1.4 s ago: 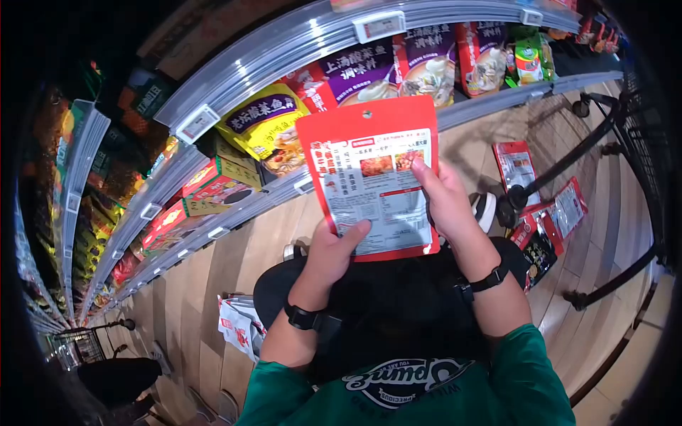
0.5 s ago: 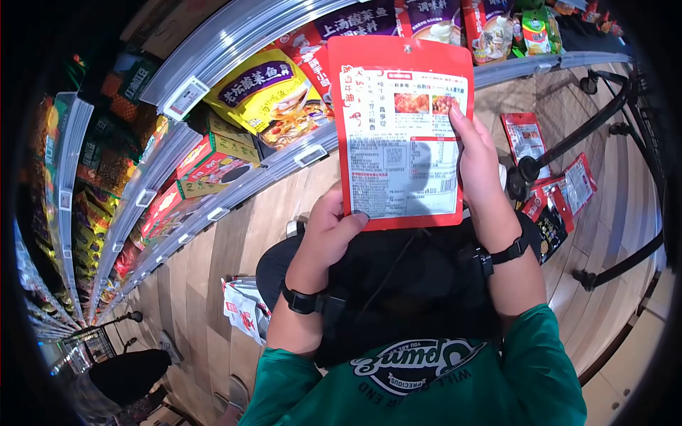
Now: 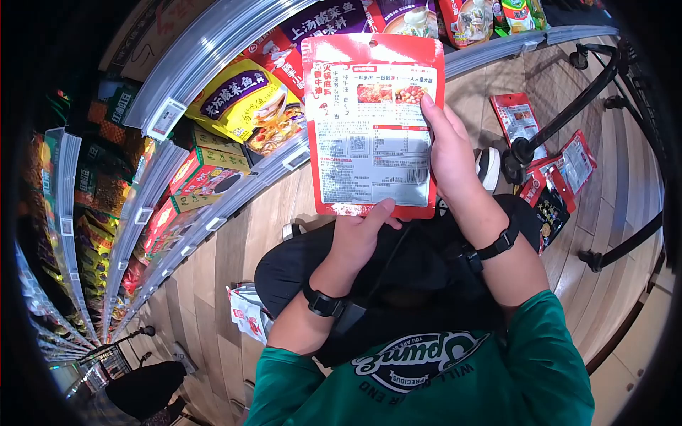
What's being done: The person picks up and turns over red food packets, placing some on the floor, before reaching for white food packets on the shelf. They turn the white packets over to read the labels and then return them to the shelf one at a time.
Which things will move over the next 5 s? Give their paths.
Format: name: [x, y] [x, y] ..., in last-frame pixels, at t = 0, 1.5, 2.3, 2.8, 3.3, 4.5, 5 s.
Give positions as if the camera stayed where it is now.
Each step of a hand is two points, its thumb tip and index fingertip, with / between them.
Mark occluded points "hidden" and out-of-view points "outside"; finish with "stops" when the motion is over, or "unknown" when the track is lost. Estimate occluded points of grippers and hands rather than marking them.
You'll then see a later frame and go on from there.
red hot pot seasoning packet: [373, 126] [373, 130] [349, 162] [349, 159] [360, 160] [372, 234] hidden
red hot pot seasoning packet: [548, 208] [548, 208] [548, 208] [539, 221] [601, 221] [357, 146] [380, 153]
left hand: [388, 199]/[393, 186] [383, 195]/[390, 195] [334, 198]/[331, 171] [334, 194]/[331, 168] [342, 186]/[342, 166] [302, 172]/[331, 153] [334, 198]/[347, 166]
right hand: [426, 97]/[405, 90] [421, 103]/[393, 98] [509, 205]/[502, 171] [538, 239]/[539, 251] [609, 233]/[603, 226] [393, 167]/[399, 130] [448, 207]/[423, 134]

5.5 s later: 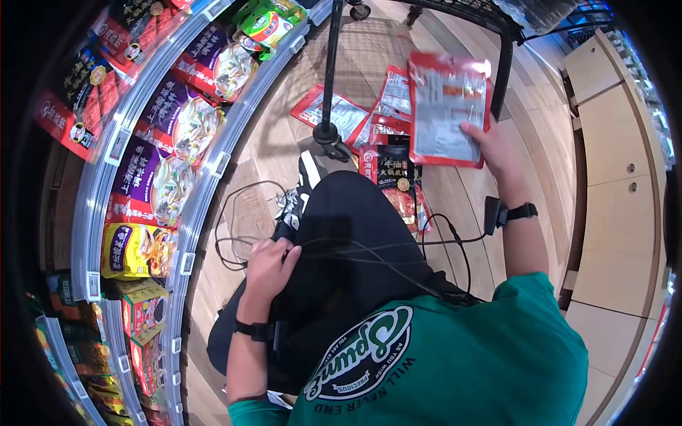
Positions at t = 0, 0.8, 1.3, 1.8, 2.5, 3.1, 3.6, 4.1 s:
red hot pot seasoning packet: hidden hidden [291, 242] [239, 274] hidden hidden hidden hidden
red hot pot seasoning packet: [449, 110] [300, 147] [237, 207] [265, 307] [249, 290] [263, 288] [230, 319] [157, 364]
red hot pot seasoning packet: [392, 183] [392, 183] [392, 183] [392, 183] [392, 183] [394, 170] [388, 159] [135, 303]
left hand: [299, 250]/[292, 250] [290, 293]/[275, 284] [299, 375]/[289, 376] [251, 395]/[244, 390] [213, 275]/[213, 276] [241, 278]/[233, 266] [214, 290]/[204, 278] [186, 338]/[183, 308]
right hand: [464, 126]/[466, 108] [336, 138]/[330, 120] [261, 190]/[256, 180] [297, 289]/[290, 268] [277, 274]/[285, 272] [400, 184]/[407, 192] [408, 156]/[410, 161] [191, 357]/[168, 341]

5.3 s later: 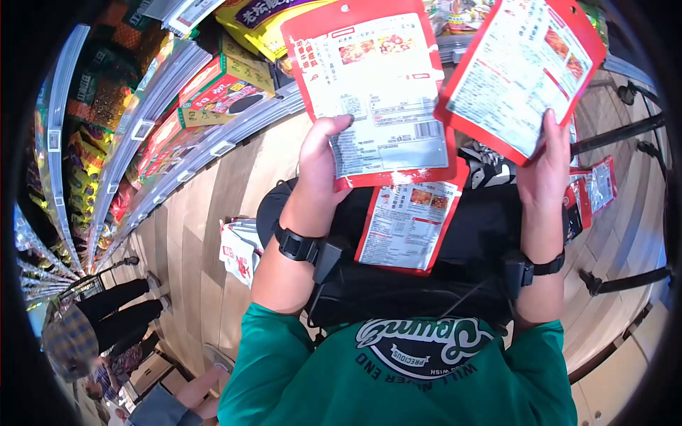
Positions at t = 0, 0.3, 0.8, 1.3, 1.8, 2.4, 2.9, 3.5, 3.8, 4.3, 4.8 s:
red hot pot seasoning packet: [522, 72] [517, 86] [497, 106] [515, 77] [433, 144] [410, 206] [418, 219] [419, 219] [422, 240] stops
red hot pot seasoning packet: [371, 94] [378, 117] [398, 159] [413, 209] hidden hidden hidden hidden hidden hidden hidden
red hot pot seasoning packet: [573, 211] [573, 211] [573, 211] [573, 211] [573, 211] [573, 211] [550, 229] [601, 246] [627, 229] [385, 72] [414, 96]
left hand: [343, 119]/[366, 93] [345, 117]/[368, 98] [369, 141]/[386, 124] [382, 187]/[374, 184] [399, 167]/[384, 109] [410, 178]/[415, 155] [420, 177]/[419, 128] [416, 171]/[417, 143] [458, 210]/[463, 156] [379, 131]/[378, 108] [396, 130]/[391, 104]
right hand: [551, 113]/[544, 95] [551, 112]/[544, 91] [555, 113]/[545, 93] [559, 118]/[547, 91] [472, 193]/[458, 151] [503, 197]/[491, 176] [567, 232]/[579, 227] [624, 249]/[619, 244] [649, 261]/[643, 235] [508, 69]/[517, 35] [474, 118]/[458, 95]

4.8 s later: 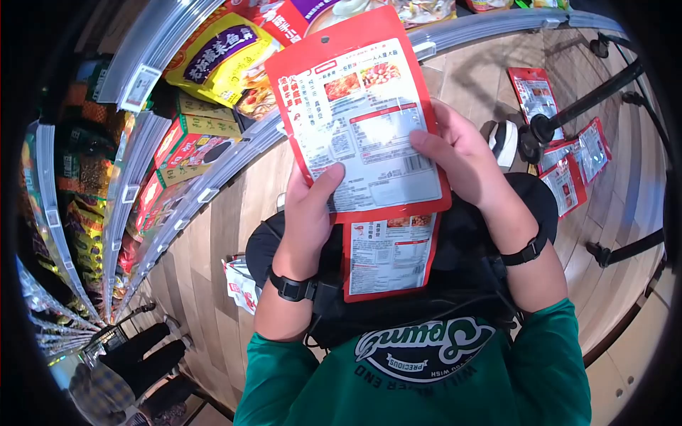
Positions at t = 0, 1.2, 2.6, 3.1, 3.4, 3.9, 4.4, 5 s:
red hot pot seasoning packet: [360, 117] [362, 125] [384, 152] [387, 156] [396, 222] [399, 236] stops
left hand: [338, 164]/[334, 134] [342, 176]/[335, 137] [368, 180]/[367, 151] [367, 179]/[369, 153] [365, 176]/[371, 171] [371, 181]/[372, 166] [380, 184]/[381, 167] [364, 179]/[363, 154]
right hand: [413, 132]/[397, 109] [414, 147]/[399, 120] [435, 108]/[423, 90] [433, 105]/[425, 101] [421, 146]/[435, 160] [458, 178]/[455, 175] [546, 233]/[553, 220] [577, 230]/[572, 233]

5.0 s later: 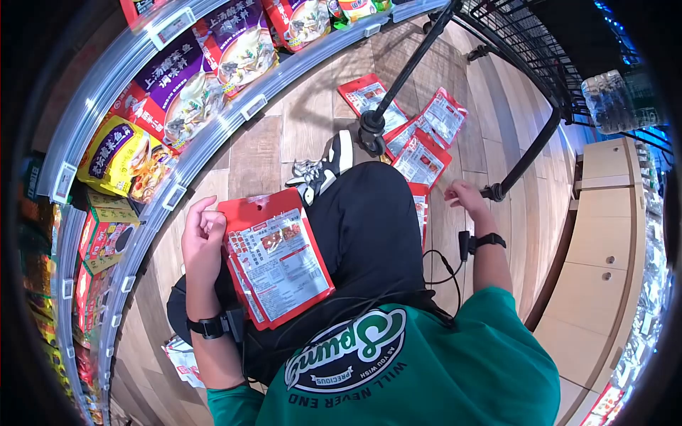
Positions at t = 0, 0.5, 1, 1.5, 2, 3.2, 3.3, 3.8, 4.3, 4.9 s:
red hot pot seasoning packet: [275, 257] [277, 258] [276, 269] [276, 269] [276, 269] [276, 269] [276, 269] [280, 255] [291, 254] [292, 254]
red hot pot seasoning packet: [420, 211] [421, 209] [460, 157] [159, 175] [172, 168] [239, 174] [240, 174] [266, 127] [492, 130] [470, 201]
left hand: [222, 217]/[216, 199] [222, 222]/[215, 204] [218, 243]/[213, 233] [227, 235]/[205, 209] [223, 236]/[223, 191] [226, 213]/[202, 193] [224, 212]/[200, 192] [242, 215]/[232, 202] [242, 214]/[237, 203] [237, 214]/[230, 204]
right hand: [449, 184]/[447, 190] [416, 206]/[420, 213] [477, 155]/[468, 156] [180, 262]/[185, 250] [235, 147]/[231, 128] [251, 135]/[244, 132] [256, 128]/[243, 125] [286, 98]/[277, 91] [487, 139]/[479, 132] [459, 191]/[469, 192]

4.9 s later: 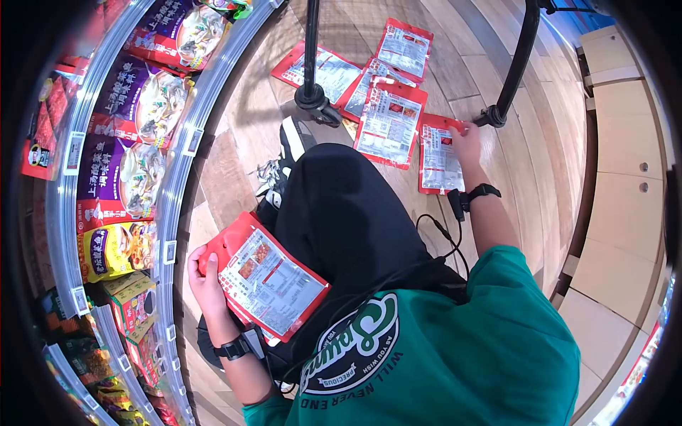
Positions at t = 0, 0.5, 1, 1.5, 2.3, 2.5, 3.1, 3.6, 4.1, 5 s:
red hot pot seasoning packet: [266, 277] [266, 280] [265, 278] [264, 280] [261, 279] [260, 280] [288, 325] [308, 281] hidden hidden
red hot pot seasoning packet: [441, 155] [410, 171] [410, 171] [410, 171] hidden hidden hidden hidden hidden hidden
red hot pot seasoning packet: [390, 124] [398, 116] [449, 154] [436, 155] [416, 167] stops
red hot pot seasoning packet: [364, 87] [364, 87] [364, 87] [364, 87] [379, 97] [394, 91] [246, 269] [262, 280] [267, 278] [267, 280]
left hand: [211, 255]/[204, 247] [211, 255]/[204, 248] [211, 254]/[205, 248] [212, 255]/[204, 249] [212, 255]/[205, 247] [211, 255]/[204, 247] [174, 271]/[193, 248] [204, 266]/[204, 261] [217, 260]/[207, 251] [217, 257]/[210, 250]
right hand: [449, 128]/[463, 124] [424, 101]/[420, 100] [467, 148]/[473, 149] [459, 153]/[471, 146] [396, 113]/[398, 121] [417, 92]/[409, 91] [309, 286]/[312, 280] [326, 166]/[323, 164] [337, 78]/[357, 72] [353, 64]/[358, 61]

